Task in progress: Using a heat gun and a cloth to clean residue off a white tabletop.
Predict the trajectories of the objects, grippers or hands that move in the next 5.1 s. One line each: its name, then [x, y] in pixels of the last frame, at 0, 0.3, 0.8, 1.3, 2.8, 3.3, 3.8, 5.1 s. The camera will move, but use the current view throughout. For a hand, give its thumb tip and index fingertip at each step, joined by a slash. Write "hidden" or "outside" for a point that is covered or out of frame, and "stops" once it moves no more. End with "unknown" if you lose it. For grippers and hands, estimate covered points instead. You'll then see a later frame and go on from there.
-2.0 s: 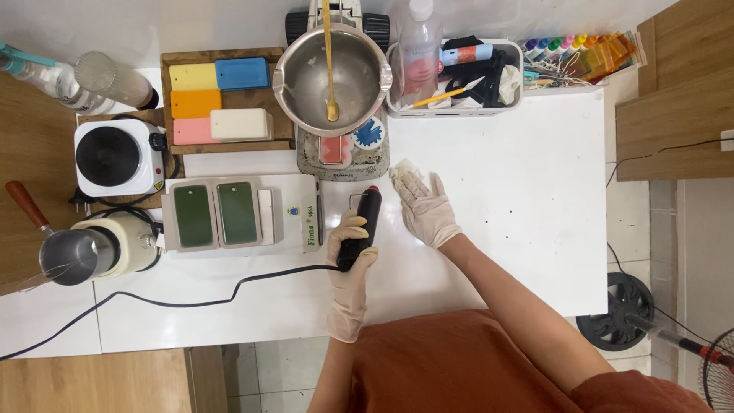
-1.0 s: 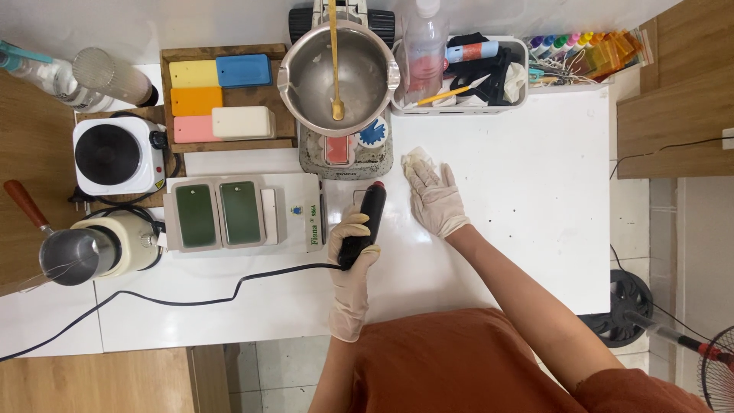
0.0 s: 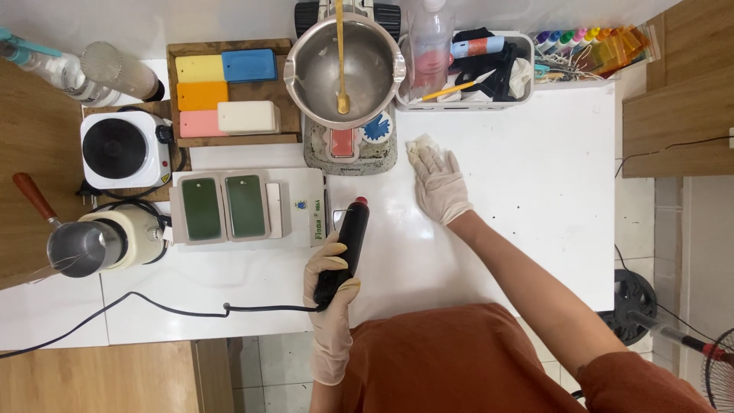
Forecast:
black heat gun with red nozzle: [344, 249] [333, 258] [324, 287] [270, 379] hidden hidden [241, 352] [301, 326]
crumpled stained white wipe: [421, 148] [370, 189] [423, 274] [399, 331] hidden hidden hidden hidden
folded clean white wipe: [450, 96] [450, 96] [450, 96] [450, 96] [450, 96] [450, 96] [450, 96] [437, 88]
left hand: [354, 280]/[343, 267] [341, 292]/[327, 278] [265, 309]/[271, 283] [216, 374]/[226, 372] unknown
right hand: [417, 180]/[411, 150] [374, 219]/[362, 191] [432, 294]/[413, 279] [404, 350]/[390, 330] [328, 275]/[329, 273] [344, 297]/[343, 292] [389, 356]/[380, 357] [442, 70]/[449, 63]

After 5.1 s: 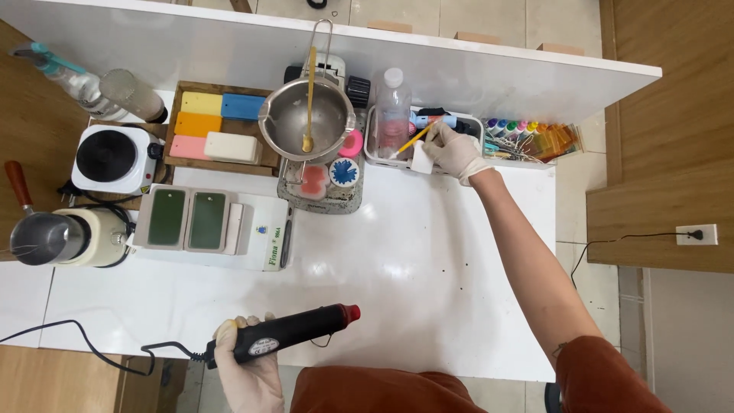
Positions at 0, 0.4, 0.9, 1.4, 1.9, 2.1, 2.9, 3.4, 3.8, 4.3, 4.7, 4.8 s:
black heat gun with red nozzle: [287, 330] [291, 325] [282, 314] [283, 319] [298, 303] [303, 300] [260, 327] [230, 352] [226, 354] [204, 359] [176, 372] [172, 371]
folded clean white wipe: [422, 158] [455, 162] [423, 166] [536, 178] [539, 164] [516, 224] [365, 329] [358, 224] [331, 342] [312, 268] [299, 254] [296, 233]
yellow pen-shaped craft tool: [413, 140] [413, 140] [415, 136] [516, 144] [507, 152] stops
left hand: [227, 327]/[230, 323] [231, 322]/[235, 319] [222, 306]/[227, 304] [216, 312]/[221, 312] [257, 300]/[248, 303] [283, 289]/[263, 297] [269, 316]/[249, 315] [240, 342]/[218, 342] [234, 349]/[211, 350] [207, 356]/[180, 363] [177, 368]/[148, 377] [174, 370]/[143, 379]
right hand: [425, 145]/[431, 141] [456, 151]/[447, 147] [421, 158]/[429, 156] [526, 164]/[531, 163] [541, 159]/[563, 141] [506, 226]/[517, 208] [345, 356]/[360, 324] [343, 252]/[351, 226] [341, 362]/[329, 340] [317, 301]/[306, 276] [312, 284]/[298, 264] [306, 264]/[296, 242]

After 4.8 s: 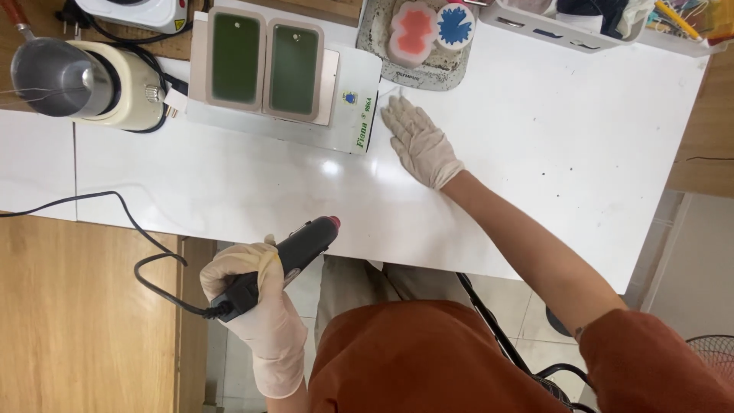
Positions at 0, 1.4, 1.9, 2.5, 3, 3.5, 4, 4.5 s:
black heat gun with red nozzle: [281, 262] [403, 208] [465, 202] [492, 233] [491, 243] [493, 249] [507, 258] [510, 258]
folded clean white wipe: [391, 101] [449, 204] [444, 235] [443, 239] [434, 238] [429, 244] [438, 251] [437, 251]
left hand: [281, 259]/[250, 268] [398, 194]/[376, 191] [452, 180]/[436, 177] [491, 207]/[480, 204] [490, 215]/[479, 213] [492, 222]/[479, 218] [508, 231]/[497, 226] [511, 231]/[498, 226]
right hand: [396, 146]/[386, 114] [444, 233]/[439, 201] [444, 266]/[436, 240] [441, 265]/[436, 239] [434, 265]/[429, 241] [429, 269]/[430, 241] stops

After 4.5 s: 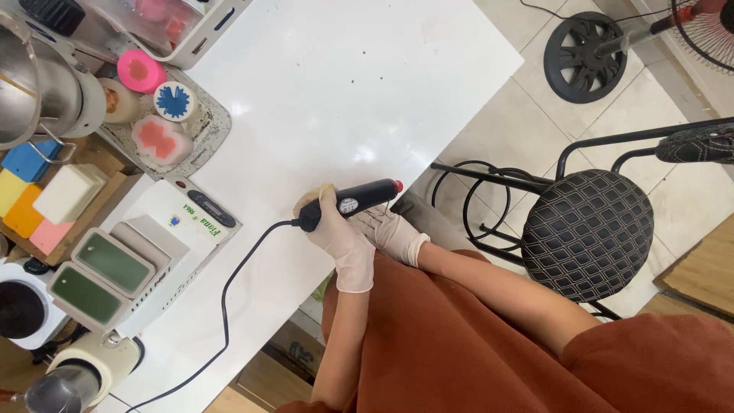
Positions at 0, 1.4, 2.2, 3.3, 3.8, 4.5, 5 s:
black heat gun with red nozzle: [350, 203] [332, 207] [327, 219] [343, 206] [311, 218] [280, 231] [255, 238]
folded clean white wipe: [362, 220] [433, 135] [433, 135] [389, 208] [389, 179] [343, 219] [346, 185]
left hand: [324, 190]/[316, 195] [301, 200]/[291, 205] [296, 212]/[288, 220] [319, 196]/[312, 200] [277, 217]/[269, 223] [243, 236]/[237, 243] [215, 245]/[211, 254]
right hand: [368, 236]/[352, 218] [432, 170]/[425, 140] [435, 162]/[425, 135] [397, 225]/[385, 199] [388, 203]/[375, 177] [355, 230]/[337, 211] [351, 202]/[336, 178]

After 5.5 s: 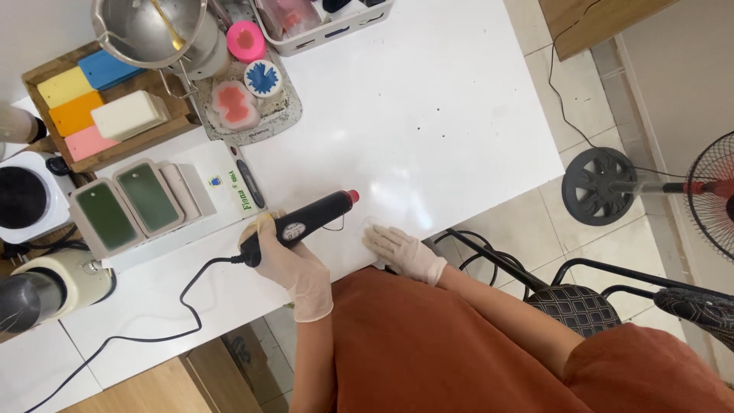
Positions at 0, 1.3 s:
black heat gun with red nozzle: [299, 225] [359, 164]
folded clean white wipe: [373, 236] [426, 186]
left hand: [265, 222]/[257, 225] [323, 160]/[323, 164]
right hand: [387, 250]/[368, 228] [442, 209]/[425, 191]

